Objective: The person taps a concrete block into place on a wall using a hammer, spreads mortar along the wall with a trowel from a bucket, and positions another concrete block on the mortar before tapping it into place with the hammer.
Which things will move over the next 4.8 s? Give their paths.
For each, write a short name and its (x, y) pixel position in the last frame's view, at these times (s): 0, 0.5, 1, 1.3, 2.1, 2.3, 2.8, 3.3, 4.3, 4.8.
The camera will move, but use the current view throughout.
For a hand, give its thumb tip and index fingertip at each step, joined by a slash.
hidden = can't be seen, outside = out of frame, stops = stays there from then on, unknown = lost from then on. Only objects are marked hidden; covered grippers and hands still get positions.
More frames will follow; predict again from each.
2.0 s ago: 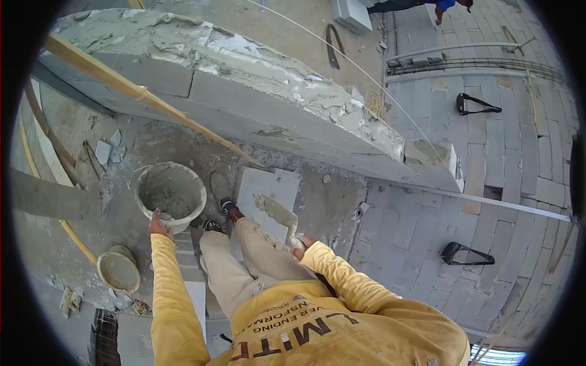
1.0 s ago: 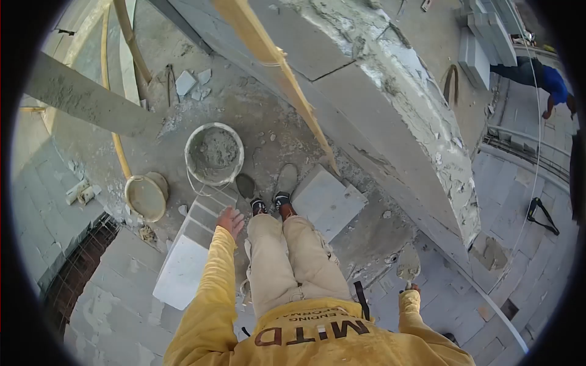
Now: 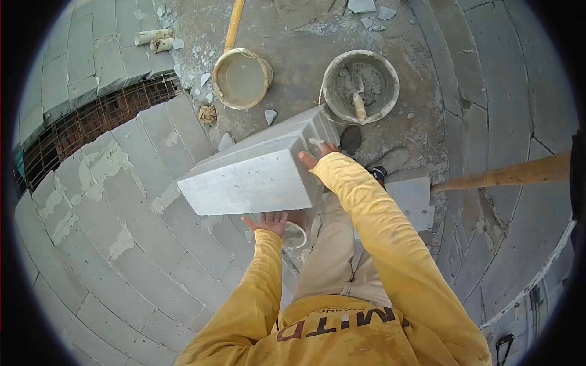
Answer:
white concrete block: (249, 185) (254, 196) (293, 228) (280, 214) (290, 307) outside hidden hidden hidden hidden
left hand: (244, 215)/(265, 208) (264, 217)/(280, 202) (310, 246)/(334, 243) (262, 242)/(295, 226) (262, 223)/(307, 207) outside/(438, 342) unknown
right hand: (299, 160)/(312, 145) (304, 186)/(311, 163) (386, 215)/(392, 192) (388, 179)/(381, 182) (459, 300)/(434, 272) (469, 346)/(449, 305) unknown

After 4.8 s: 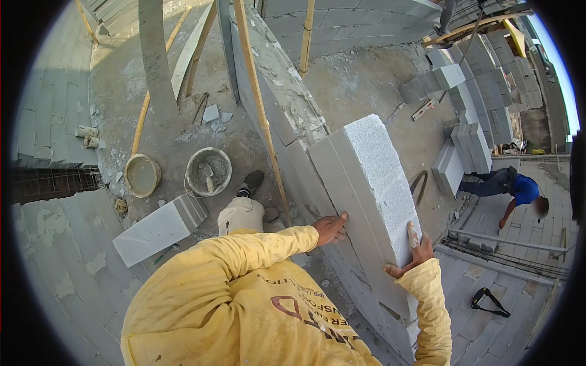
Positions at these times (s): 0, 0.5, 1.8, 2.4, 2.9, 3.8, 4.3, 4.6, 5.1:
white concrete block: (366, 201) (355, 202) (383, 257) (381, 249) (384, 252) (374, 243) (377, 254) (377, 251) (376, 243)
claw hammer: (422, 342) (422, 342) (422, 342) (422, 342) (420, 338) (468, 360) (430, 302) (449, 319) (402, 277)
left hand: (347, 213)/(343, 222) (350, 231)/(339, 234) (358, 219)/(409, 212) (360, 219)/(409, 211) (363, 221)/(411, 211) (399, 211)/(405, 193) (402, 208)/(398, 191) (401, 207)/(399, 190) (301, 247)/(319, 230)
right hand: (387, 274)/(414, 226) (386, 279)/(407, 236) (387, 285)/(412, 259) (437, 313)/(453, 305) (420, 339)/(423, 342) (470, 358)/(473, 350) (412, 318)/(409, 319) (423, 318)/(429, 313) (378, 291)/(378, 299)

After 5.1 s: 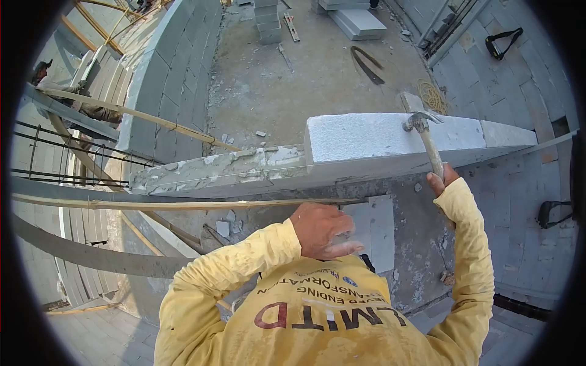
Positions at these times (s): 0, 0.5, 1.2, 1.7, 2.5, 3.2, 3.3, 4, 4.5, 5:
claw hammer: (429, 146) (434, 148) (461, 138) (464, 147) (488, 149) (438, 181) (442, 190) (476, 189) (482, 141) (493, 127)
left hand: (349, 237)/(344, 215) (313, 181)/(304, 136) (313, 177)/(305, 140) (314, 180)/(313, 148) (326, 179)/(318, 148) (329, 180)/(319, 151) (329, 181)/(319, 152) (329, 178)/(318, 149) (327, 180)/(321, 147) (324, 178)/(319, 143)
right hand: (430, 176)/(440, 177) (438, 174)/(443, 186) (465, 173)/(468, 176) (461, 179)/(467, 181) (482, 170)/(487, 173) (433, 176)/(424, 176) (432, 181)/(424, 180) (459, 190)/(451, 195) (474, 166)/(483, 167) (473, 160)/(482, 164)

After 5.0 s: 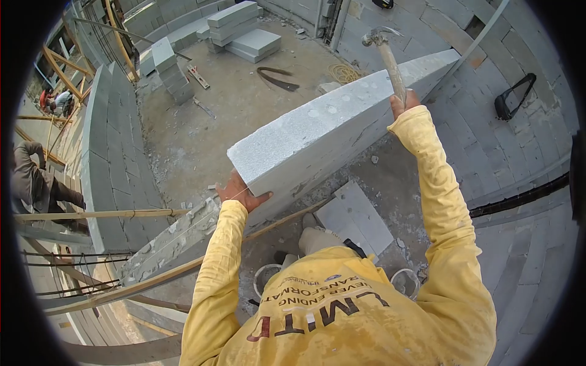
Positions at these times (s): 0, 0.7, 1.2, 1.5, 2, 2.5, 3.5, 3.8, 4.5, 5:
claw hammer: (391, 66) (311, 140) (320, 124) (341, 96) (326, 90) hidden hidden hidden hidden hidden
white guide string: (188, 229) (188, 229) (188, 229) (188, 229) (188, 229) (188, 229) (113, 289) (111, 289) (112, 291) (110, 294)
left hand: (270, 196)/(251, 168) (269, 198)/(247, 170) (265, 201)/(240, 169) (261, 205)/(234, 172) (203, 293)/(202, 288) (126, 299)/(131, 295) (103, 296)/(112, 295) (101, 295)/(111, 295) (105, 299)/(111, 295) (114, 309)/(114, 302)
right hand: (387, 105)/(400, 103) (337, 166)/(348, 151) (341, 155)/(353, 155) (351, 110)/(356, 110) (273, 110)/(282, 106) (265, 100)/(273, 95) (112, 288)/(113, 285) (109, 287)/(109, 284) (104, 288)/(104, 284) (104, 288)/(103, 287)

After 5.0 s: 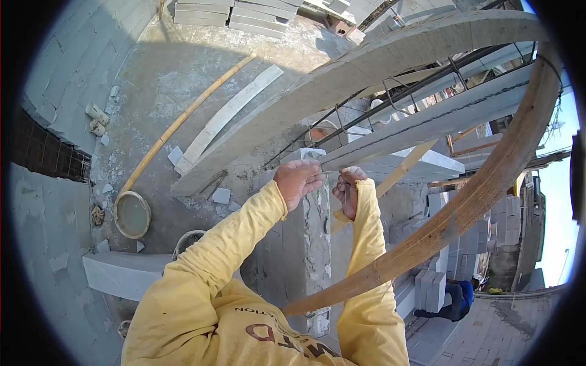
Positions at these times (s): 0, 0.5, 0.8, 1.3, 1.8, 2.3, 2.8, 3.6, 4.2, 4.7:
right hand: (343, 170)/(345, 170) (344, 171)/(344, 170) (347, 169)/(345, 167) (346, 168)/(343, 163) (349, 168)/(346, 165) (351, 166)/(348, 165) (350, 168)/(348, 170) (349, 169)/(341, 170) (350, 163)/(348, 166) (363, 169)/(352, 168)

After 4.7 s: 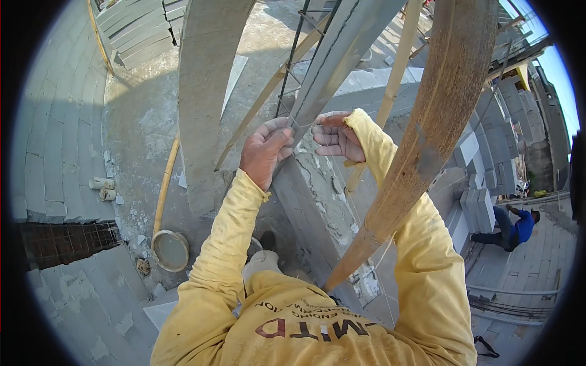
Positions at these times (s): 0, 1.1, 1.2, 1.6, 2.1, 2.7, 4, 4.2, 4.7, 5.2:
claw hammer: hidden hidden hidden (442, 346) (408, 354) outside (464, 337) (468, 326) (470, 313) (471, 300)
white guide string: (304, 126) (320, 225) (323, 226) (328, 256) (323, 262) (341, 265) (341, 231) (339, 232) (341, 227) (336, 217)
left hand: (287, 131)/(285, 122) (270, 113)/(283, 99) (271, 112)/(283, 97) (277, 109)/(286, 92) (269, 89)/(270, 75) (281, 206)/(261, 185) (306, 122)/(293, 108) (307, 125)/(296, 113) (290, 120)/(294, 113) (283, 115)/(296, 114)
right hand: (331, 117)/(320, 121) (373, 238)/(363, 238) (380, 239)/(369, 239) (441, 278)/(440, 269) (406, 364)/(413, 359) outside (452, 335)/(451, 331) (456, 327)/(454, 323) (457, 318)/(455, 312) (460, 308)/(458, 302)

